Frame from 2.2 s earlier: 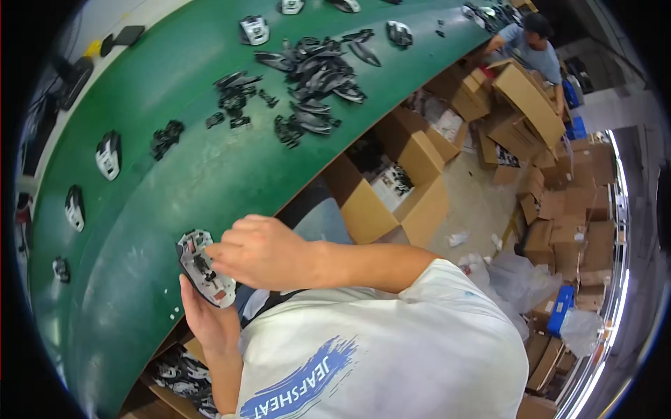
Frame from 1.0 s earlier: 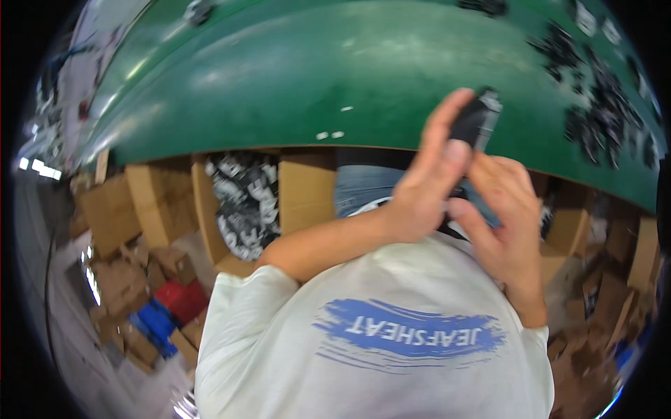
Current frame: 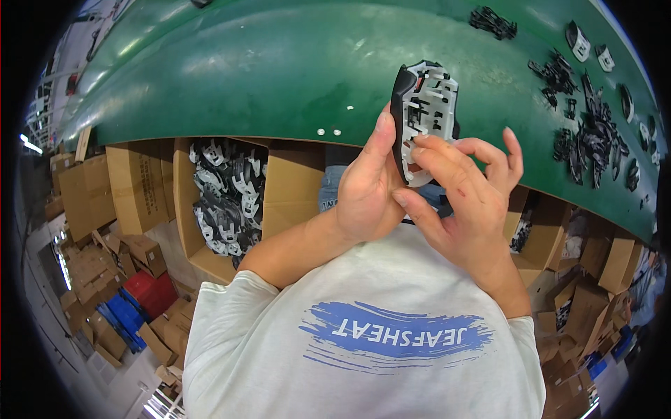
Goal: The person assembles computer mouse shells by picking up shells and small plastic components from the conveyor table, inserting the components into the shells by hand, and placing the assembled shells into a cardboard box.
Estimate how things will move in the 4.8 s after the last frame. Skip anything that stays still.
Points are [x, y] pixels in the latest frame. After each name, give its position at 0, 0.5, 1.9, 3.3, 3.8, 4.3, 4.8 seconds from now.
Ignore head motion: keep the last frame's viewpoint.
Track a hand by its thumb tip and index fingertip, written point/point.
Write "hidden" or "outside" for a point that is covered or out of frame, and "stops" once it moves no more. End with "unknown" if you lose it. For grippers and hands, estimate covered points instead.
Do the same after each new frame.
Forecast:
black and silver mouse shell: [424, 123] [223, 186] hidden hidden hidden hidden hidden
black and silver mouse shell: outside outside [204, 20] [439, 124] [438, 146] [420, 153] [438, 170]
small black plastic insert: hidden hidden [520, 67] [450, 141] [444, 148] [437, 155] [438, 170]
left hand: [369, 110]/[420, 87] [228, 187]/[219, 174] [198, 25]/[195, 4] [440, 147]/[428, 67] [455, 187]/[438, 122] [387, 110]/[419, 101] [421, 139]/[446, 106]
right hand: [406, 192]/[418, 158] [473, 138]/[475, 123] [524, 80]/[530, 75] [460, 148]/[467, 154] [456, 147]/[472, 156] [442, 153]/[454, 148] [453, 176]/[463, 173]

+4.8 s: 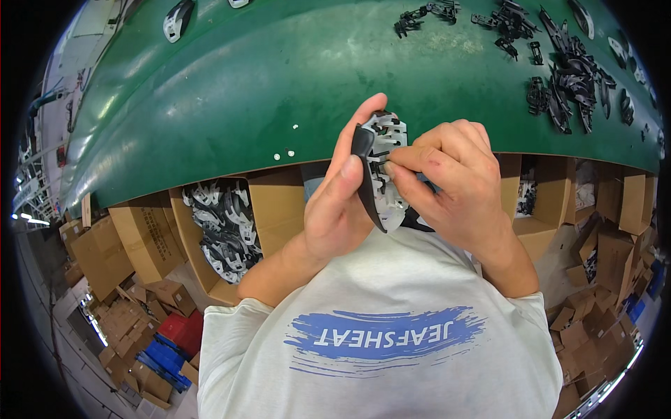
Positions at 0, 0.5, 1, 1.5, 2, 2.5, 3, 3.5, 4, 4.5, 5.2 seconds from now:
black and silver mouse shell: [381, 170] [372, 172] [384, 173] [389, 177] [389, 186] [373, 179] [367, 180] [305, 145] [233, 216] [205, 255] hidden
small black plastic insert: [379, 171] [381, 178] [383, 173] [390, 177] [382, 183] [368, 178] [334, 160] [303, 144] [231, 217] hidden hidden
left hand: [337, 151]/[373, 99] [333, 171]/[365, 99] [335, 150]/[379, 99] [342, 137]/[393, 116] [352, 148]/[396, 127] [309, 156]/[366, 115] [336, 184]/[358, 119] [246, 128]/[295, 87] [192, 223]/[205, 181] [205, 253]/[200, 248] [136, 191]/[130, 189]
right hand: [398, 171]/[404, 167] [408, 178]/[414, 176] [410, 173]/[414, 173] [408, 180]/[421, 184] [405, 185]/[410, 182] [389, 244]/[385, 209] [381, 238]/[377, 205] [356, 179]/[347, 143] [418, 27]/[422, 16] [446, 55]/[447, 29] [458, 73]/[459, 56]

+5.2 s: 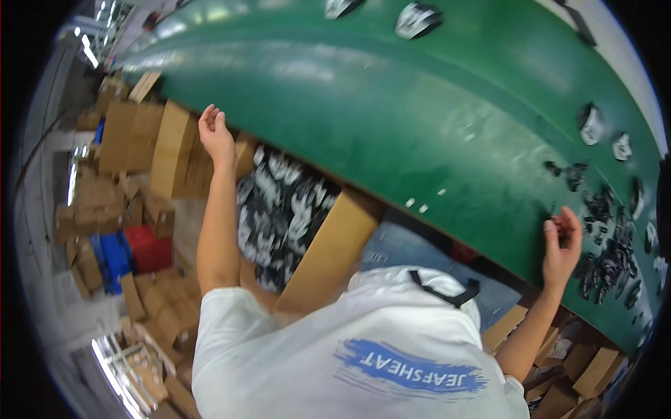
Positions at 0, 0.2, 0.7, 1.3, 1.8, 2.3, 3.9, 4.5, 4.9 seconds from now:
black and silver mouse shell: [341, 6] [341, 6] [390, 21] [506, 233] [508, 244] [501, 255] [500, 256] [424, 196] [247, 245]
small black plastic insert: [553, 219] [549, 215] [541, 227] [525, 240] [526, 250] [518, 265] [513, 264] [428, 194] hidden
left hand: [220, 111]/[214, 104] [300, 24]/[290, 14] [361, 12]/[392, 9] [488, 211]/[524, 226] [496, 238]/[526, 229] [493, 253]/[515, 235] [491, 278]/[508, 232] [416, 203]/[432, 185] [241, 243]/[242, 238]
right hand: [550, 221]/[558, 209] [550, 226]/[553, 221] [544, 236]/[552, 227] [538, 242]/[545, 238] [532, 261]/[546, 257] [523, 269]/[535, 276] [477, 314]/[500, 286] [466, 252]/[478, 229] [550, 164]/[558, 150]

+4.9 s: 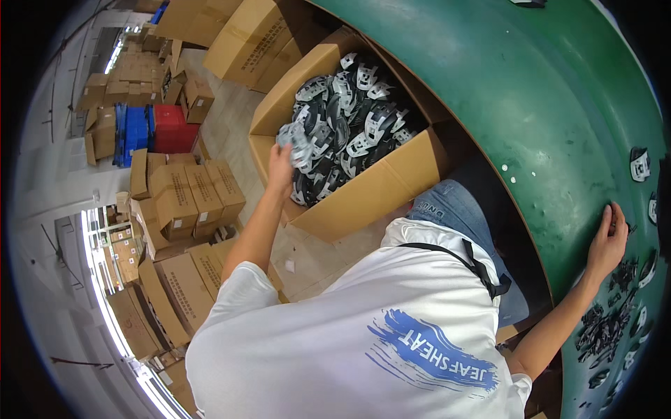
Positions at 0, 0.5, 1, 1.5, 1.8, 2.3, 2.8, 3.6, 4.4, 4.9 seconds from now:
black and silver mouse shell: hidden hidden outside [562, 174] [574, 231] [573, 248] [568, 248] [559, 245] stops
small black plastic insert: hidden hidden [588, 242] [597, 219] [589, 246] [587, 251] [575, 247] stops
left hand: [291, 140]/[293, 136] [266, 99]/[258, 99] outside [565, 132]/[590, 156] [583, 193]/[596, 221] [576, 210]/[594, 237] [575, 223]/[586, 232] [563, 222]/[572, 227] [563, 222]/[572, 223] [567, 227]/[577, 229]
right hand: [608, 212]/[616, 205] [602, 252]/[612, 244] [588, 255]/[593, 251] [592, 242]/[607, 240] [592, 255]/[605, 243] [588, 260]/[601, 260] [575, 260]/[584, 259] [561, 260]/[575, 246] [567, 257]/[576, 252] [568, 251]/[581, 256]

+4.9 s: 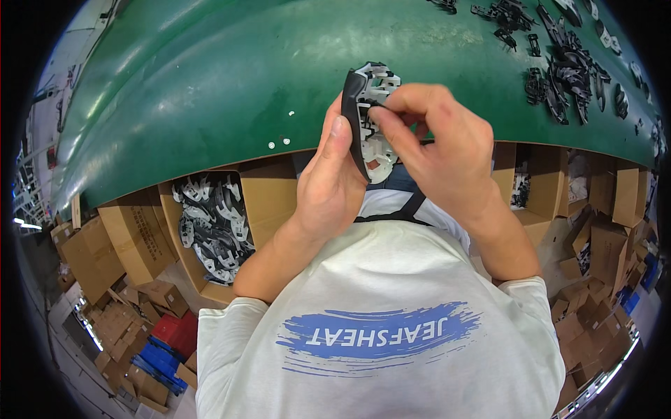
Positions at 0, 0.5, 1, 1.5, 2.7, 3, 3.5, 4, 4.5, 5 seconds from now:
black and silver mouse shell: [370, 123] [381, 134] [385, 136] [385, 127] [400, 148] [398, 147] [396, 141] [378, 129] [200, 186] [222, 273]
small black plastic insert: [371, 111] [391, 126] [393, 127] [387, 127] [397, 143] [393, 143] [395, 140] [383, 128] hidden hidden
left hand: [334, 116]/[370, 85] [363, 132]/[384, 96] [364, 135]/[383, 94] [362, 119]/[380, 87] [369, 138]/[396, 111] [348, 131]/[393, 103] [363, 139]/[387, 99] [350, 138]/[362, 93] [175, 208]/[182, 169] [226, 272]/[217, 276]
right hand: [381, 117]/[394, 100] [397, 128]/[405, 109] [402, 125]/[416, 101] [397, 120]/[415, 114] [409, 148]/[424, 152] [412, 163]/[420, 144] [393, 207]/[398, 166] [381, 194]/[383, 159] [415, 64]/[415, 46] [470, 3]/outside

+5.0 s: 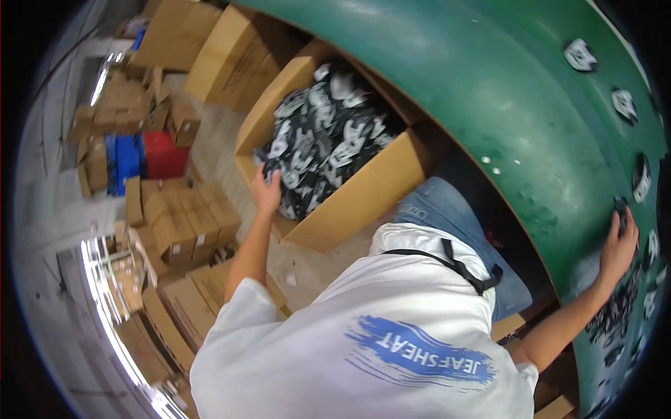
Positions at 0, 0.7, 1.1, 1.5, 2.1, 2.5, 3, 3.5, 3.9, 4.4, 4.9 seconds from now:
black and silver mouse shell: [580, 54] [580, 54] [580, 54] [573, 70] [576, 239] [579, 240] [572, 244] [563, 253] [556, 261] [558, 259] [556, 253]
small black plastic insert: hidden [592, 236] [589, 232] [592, 240] [569, 238] [573, 235] [565, 241] [558, 250] [552, 254] [548, 250] [548, 243]
left hand: [273, 172]/[260, 165] [247, 152]/[248, 149] [538, 28]/outside [575, 62]/[565, 46] [562, 229]/[572, 210] [565, 242]/[573, 211] [560, 231]/[568, 216] [552, 227]/[566, 224] [547, 242]/[557, 236] [549, 240]/[559, 232] [541, 244]/[556, 225]
right hand: [616, 209]/[626, 201] [598, 229]/[603, 229] [591, 237]/[596, 231] [590, 250]/[596, 243] [571, 245]/[580, 250] [568, 243]/[579, 248] [562, 247]/[572, 253] [557, 254]/[566, 263] [552, 261]/[559, 270] [531, 289]/[554, 281] [509, 286]/[540, 262]

